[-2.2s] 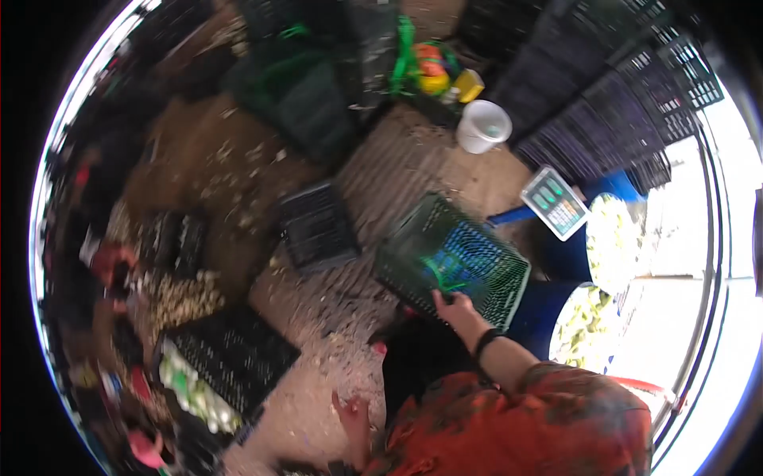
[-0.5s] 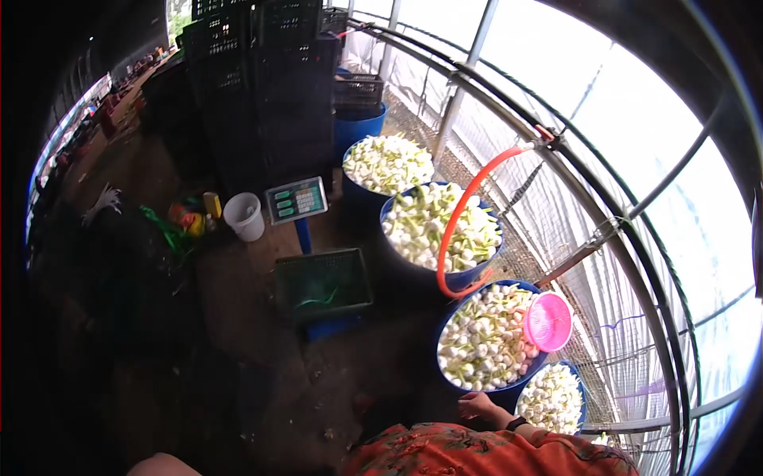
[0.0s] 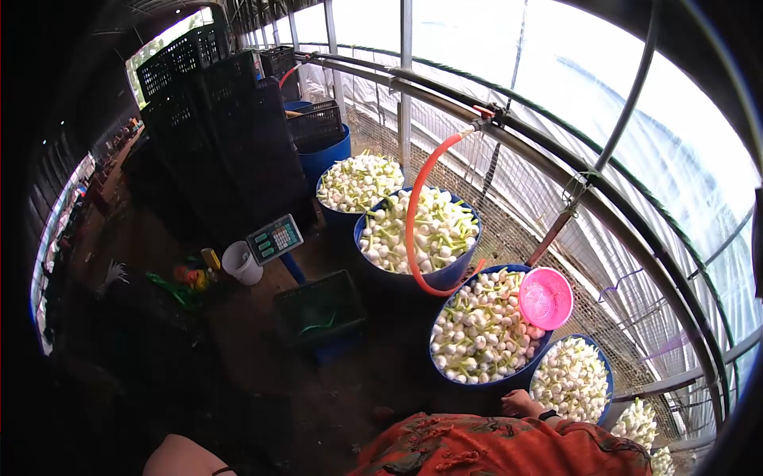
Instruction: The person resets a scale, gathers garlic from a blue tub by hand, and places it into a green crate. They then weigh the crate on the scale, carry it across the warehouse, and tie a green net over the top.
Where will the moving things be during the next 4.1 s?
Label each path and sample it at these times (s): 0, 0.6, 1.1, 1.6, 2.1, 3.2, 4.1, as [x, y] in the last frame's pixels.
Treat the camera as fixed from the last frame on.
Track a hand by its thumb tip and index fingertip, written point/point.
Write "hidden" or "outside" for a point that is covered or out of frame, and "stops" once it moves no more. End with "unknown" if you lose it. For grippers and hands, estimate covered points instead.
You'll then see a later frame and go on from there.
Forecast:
pink plastic colander: [546, 297] [546, 297] [546, 297] [546, 297] [546, 297] [503, 320] [501, 320]

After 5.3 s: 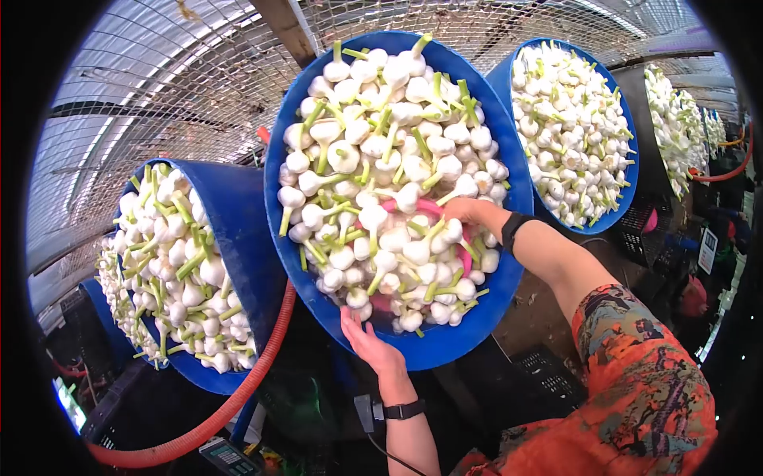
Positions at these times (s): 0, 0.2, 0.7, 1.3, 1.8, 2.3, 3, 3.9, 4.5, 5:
pink plastic colander: [411, 252] [412, 264] [415, 271] [350, 407] [311, 444] [302, 458] [412, 288] [431, 233] [433, 247] [426, 264]
scoop of garlic bulbs: [408, 256] [411, 258] [420, 243] [419, 282] [313, 371] [296, 386] stops
left hand: [346, 320]/[345, 307] [352, 325]/[362, 321] [340, 306]/[356, 280] [317, 396]/[315, 377] [319, 433]/[320, 432] [319, 441]/[317, 433] [345, 268]/[317, 254] [381, 276]/[396, 261] [369, 309]/[366, 304] [354, 292]/[362, 279]
right hand: [446, 233]/[446, 231] [451, 235]/[441, 230] [467, 245]/[454, 233] [406, 397]/[396, 363] [276, 426]/[278, 423] [267, 453]/[265, 441] [450, 300]/[422, 261] [456, 211]/[443, 201] [478, 223]/[452, 207] [487, 234]/[462, 216]

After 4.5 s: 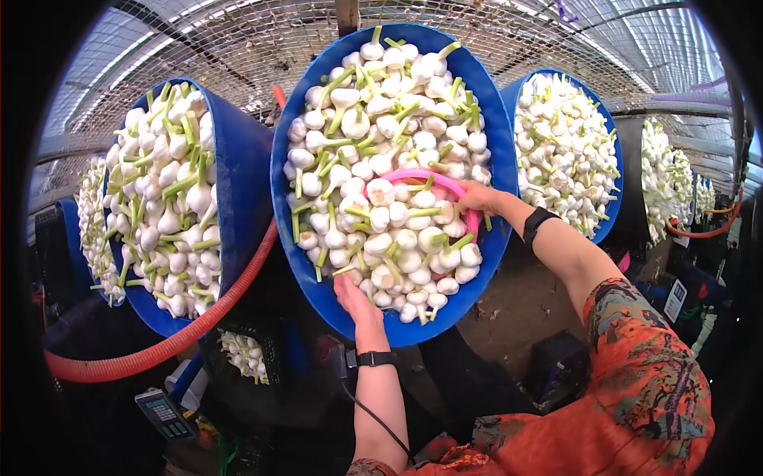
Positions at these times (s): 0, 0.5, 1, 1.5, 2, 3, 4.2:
pink plastic colander: [417, 224] [410, 231] [410, 227] [315, 359] [231, 437] [240, 413] [225, 394]
scoop of garlic bulbs: [411, 232] [414, 229] [422, 209] [379, 277] [264, 383] [236, 369] [236, 369]
left hand: [343, 272]/[340, 270] [336, 246]/[343, 241] [322, 230]/[325, 210] [278, 362]/[254, 332] [224, 425]/[233, 415] [248, 418]/[243, 418] [252, 386]/[233, 381]
right hand: [463, 213]/[442, 195] [471, 220]/[451, 201] [499, 213]/[475, 188] [453, 298]/[433, 271] [243, 411]/[248, 407] [257, 405]/[258, 395] [253, 407]/[255, 394]

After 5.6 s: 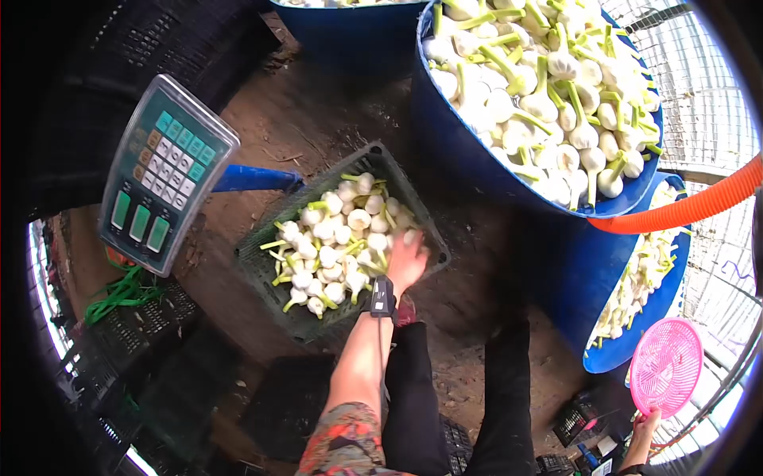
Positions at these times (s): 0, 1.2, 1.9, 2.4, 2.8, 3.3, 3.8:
pink plastic colander: [666, 367] [645, 348] [664, 354] [644, 281] stops
scoop of garlic bulbs: [340, 244] [337, 240] [348, 239] [342, 224] stops
left hand: [418, 252]/[416, 236] [391, 211]/[379, 197] [343, 257]/[315, 229] [505, 144]/[489, 86] [578, 84]/[585, 65] [540, 69]/[525, 41] [501, 40]/[462, 65]
right hand: [655, 406]/[653, 409] [636, 389]/[634, 393] [638, 394]/[631, 392] [667, 317]/[642, 304] [555, 115]/[555, 137] [538, 124]/[520, 144] [559, 110]/[523, 113]

